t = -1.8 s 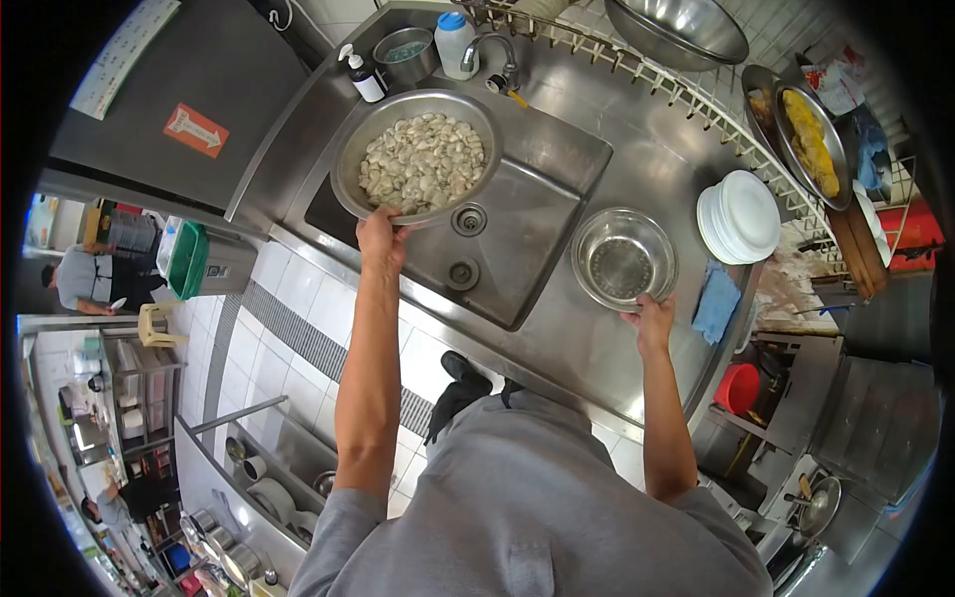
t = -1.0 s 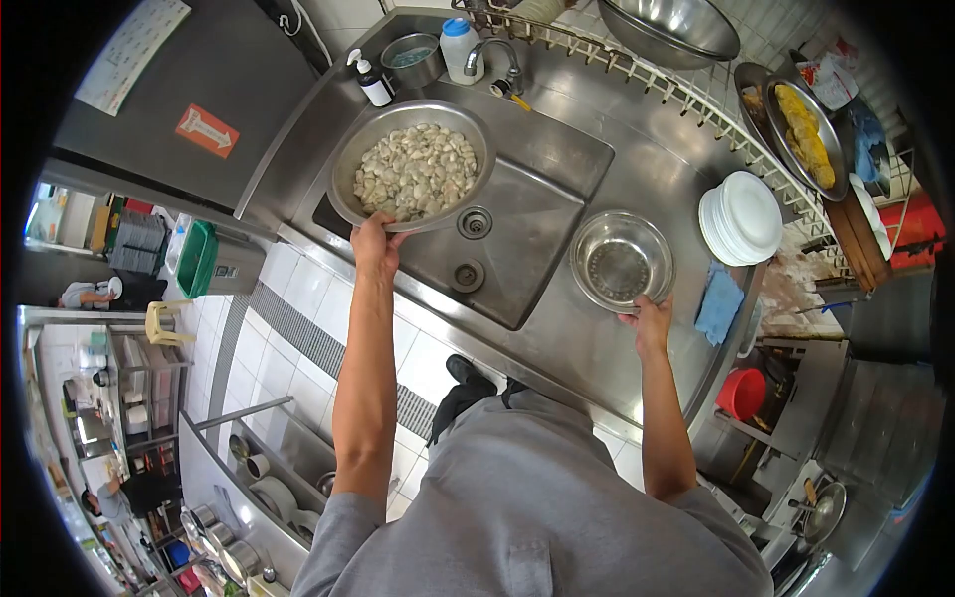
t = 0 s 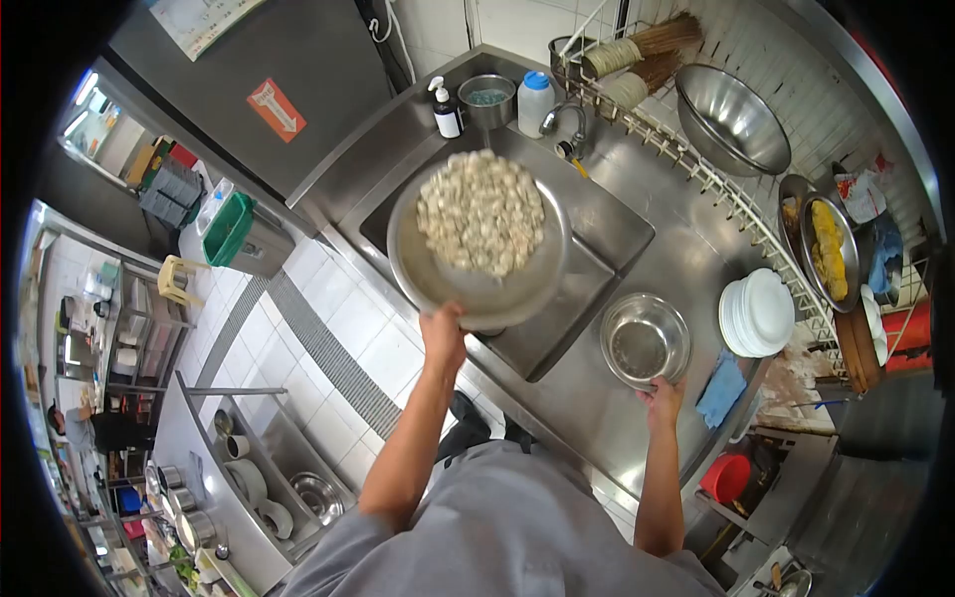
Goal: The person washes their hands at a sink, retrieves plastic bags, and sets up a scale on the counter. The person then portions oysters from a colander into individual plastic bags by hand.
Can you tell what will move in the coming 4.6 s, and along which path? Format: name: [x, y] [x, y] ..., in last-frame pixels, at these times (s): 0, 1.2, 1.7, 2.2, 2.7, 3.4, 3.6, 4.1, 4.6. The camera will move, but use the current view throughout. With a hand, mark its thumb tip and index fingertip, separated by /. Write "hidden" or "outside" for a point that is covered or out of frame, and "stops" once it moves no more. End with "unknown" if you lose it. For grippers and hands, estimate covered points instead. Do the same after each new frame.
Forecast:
steel colander of oysters: [479, 239] [469, 221] [468, 227] [468, 238] [474, 250] [602, 315] [644, 347] [653, 344] [653, 344]
left hand: [458, 303]/[451, 282] [442, 268]/[446, 261] [437, 272]/[438, 263] [434, 283]/[435, 274] [435, 296]/[435, 285] [532, 334]/[533, 324] [589, 345]/[591, 336] [597, 312]/[585, 315] [577, 150]/[584, 155]
right hand: [656, 374]/[673, 360] [649, 386]/[657, 377] [647, 388]/[659, 377] [646, 387]/[659, 376] [646, 388]/[658, 381] [705, 365]/[689, 360] [720, 379]/[698, 368] [733, 395]/[733, 388] [561, 224]/[576, 211]

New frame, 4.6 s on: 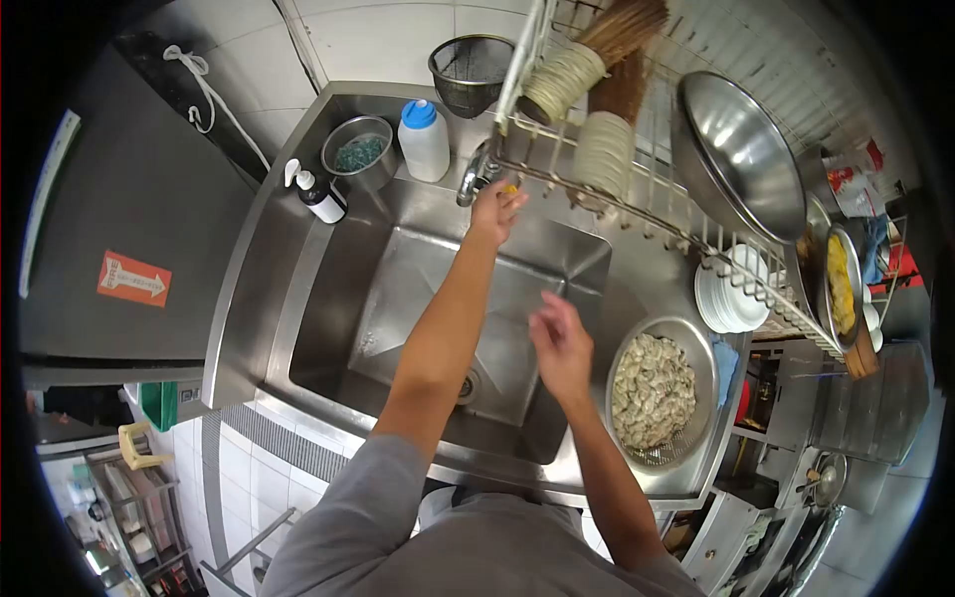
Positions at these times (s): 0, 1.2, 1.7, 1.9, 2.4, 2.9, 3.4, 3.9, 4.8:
yellow faucet handle: [512, 190] [507, 187] [507, 187] [507, 187] [507, 187] [507, 187] [507, 187] [507, 187] [502, 208]
left hand: [497, 184]/[506, 185] [456, 246]/[457, 243] [455, 244]/[456, 242] [458, 242]/[459, 243] [447, 240]/[454, 234] [460, 225]/[472, 218] [462, 229]/[477, 235] [460, 222]/[478, 233] [463, 268]/[459, 274]
right hand: [534, 323]/[544, 297] [464, 228]/[454, 236] [467, 231]/[461, 240] [472, 233]/[466, 243] [463, 222]/[467, 231] [466, 221]/[468, 229] [481, 220]/[477, 231] [471, 217]/[461, 227] [497, 252]/[510, 221]

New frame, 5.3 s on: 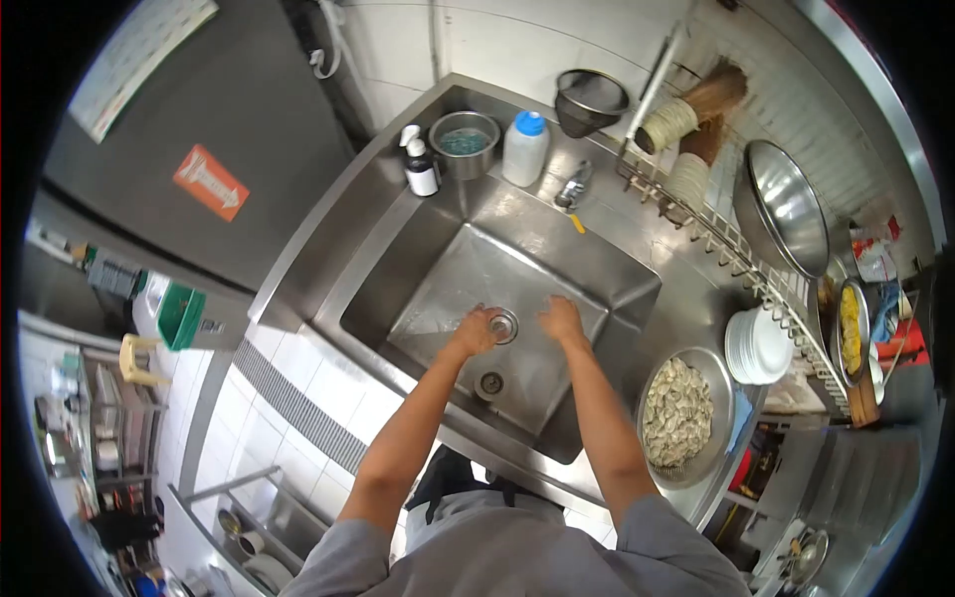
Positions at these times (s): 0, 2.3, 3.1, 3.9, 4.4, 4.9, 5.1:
left hand: [501, 327]/[487, 302] [155, 499]/[157, 500] [135, 461]/[138, 464] [143, 479]/[146, 482] [156, 489]/[161, 488] [123, 495]/[127, 498] [101, 478]/[104, 480]
right hand: [544, 304]/[550, 287] [240, 358]/[244, 358] [133, 360]/[134, 360] [72, 380]/[72, 379] [44, 383]/[44, 381] [45, 378]/[44, 375] unknown

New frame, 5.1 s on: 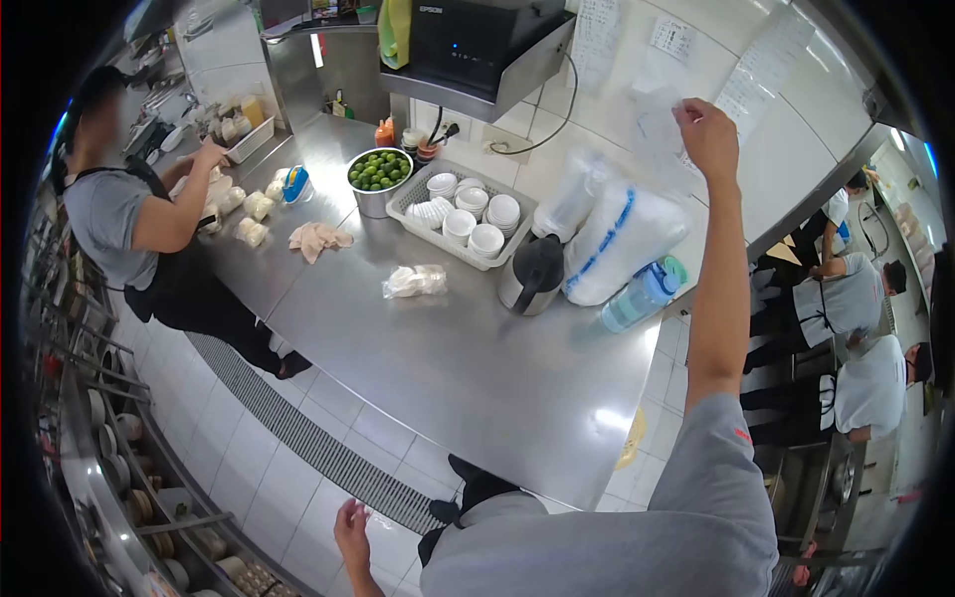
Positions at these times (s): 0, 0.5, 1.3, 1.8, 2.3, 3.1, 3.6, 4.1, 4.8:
loose clear plastic bag: [664, 137] [465, 281] [707, 145] [653, 161] [640, 169] [652, 187] [652, 187] [652, 187] hidden
white roll of plastic bags: [570, 194] [570, 194] [570, 194] [570, 194] [570, 194] [587, 180] [539, 199] [441, 269] [550, 360]
left hand: [361, 510]/[354, 501] [459, 333]/[416, 294] [568, 252]/[563, 216] [587, 182]/[597, 148] [560, 199]/[584, 172] [560, 162]/[584, 159] [493, 194]/[527, 155] [432, 328]/[329, 186] [537, 452]/[554, 401]
right hand: [674, 113]/[678, 109] [523, 240]/[521, 238] [780, 173]/[774, 154] [688, 186]/[692, 186] [681, 188]/[692, 190] [689, 210]/[702, 198] [605, 260]/[566, 257] [490, 314]/[463, 310] [582, 427]/[557, 408]

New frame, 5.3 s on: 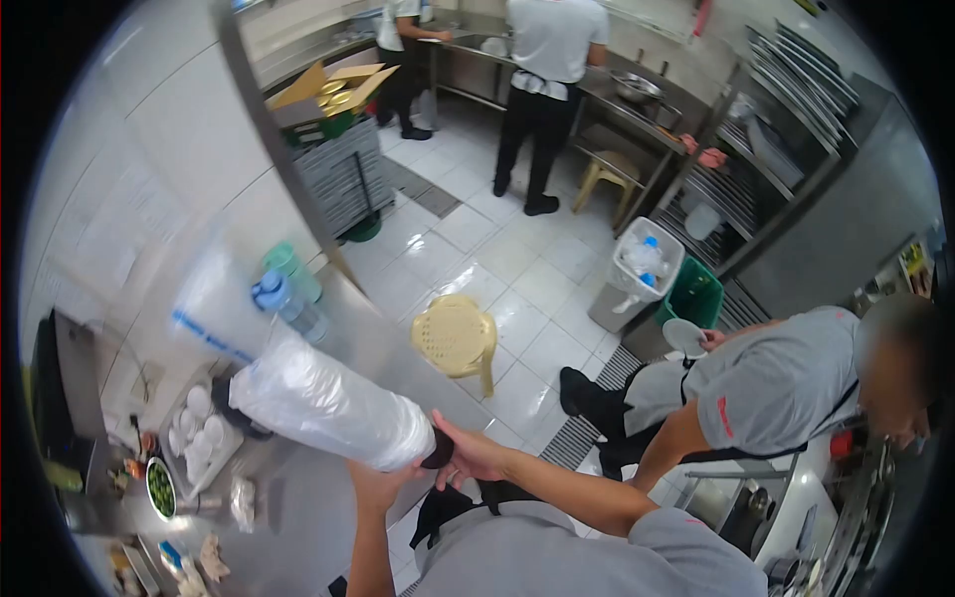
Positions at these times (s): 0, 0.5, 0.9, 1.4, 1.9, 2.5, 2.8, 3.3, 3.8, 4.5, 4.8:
white roll of plastic bags: [340, 406] [513, 291] [638, 278] [700, 273] [829, 308] [845, 354] [857, 350] [878, 376] [877, 365] [881, 345] [882, 349]
left hand: [422, 459]/[400, 430] [527, 379]/[520, 338] [621, 363]/[616, 311] [676, 334]/[661, 289] [797, 339]/[801, 318] [817, 372]/[820, 352] [833, 369]/[833, 350] [857, 388]/[859, 373] [858, 375]/[861, 359] [866, 359]/[866, 342] [870, 364]/[870, 348]
right hand: [438, 412]/[418, 451] [630, 378]/[597, 381] [728, 421]/[703, 412] [791, 428]/[775, 421] [811, 485]/[799, 476] [845, 457]/[836, 450] [851, 437]/[844, 436] [842, 462]/[838, 467] [866, 438]/[863, 442] [871, 406]/[872, 405] [873, 385]/[874, 381]

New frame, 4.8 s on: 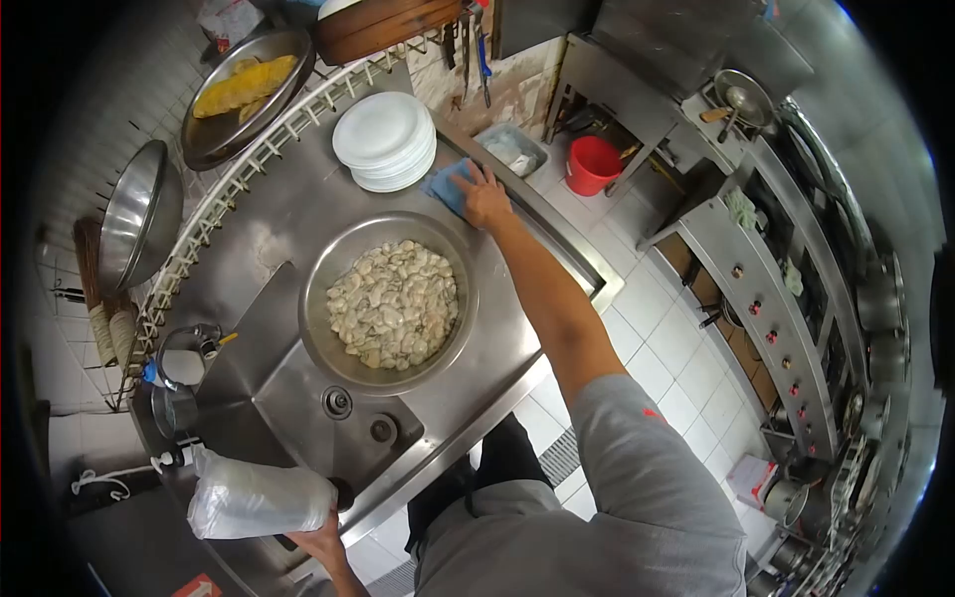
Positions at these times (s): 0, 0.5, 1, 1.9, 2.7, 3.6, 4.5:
steel colander of oysters: [388, 301] [388, 301] [388, 301] [404, 313] [438, 321] stops
white roll of plastic bags: [263, 497] [267, 510] [255, 519] [231, 286] [300, 257] stops
blue cloth: [451, 185] [457, 384] [519, 291] hidden hidden [550, 355] [550, 355]
left hand: [333, 500]/[278, 500] [343, 505]/[299, 504] [337, 504]/[292, 510] [314, 288]/[263, 287] [362, 288]/[300, 266] [299, 596]/[284, 592] [113, 491]/[84, 436]
right hand: [468, 201]/[457, 180] [471, 397]/[448, 375] [536, 292]/[529, 272] [506, 312]/[488, 290] [552, 252]/[539, 228] [106, 397]/[55, 375] unknown

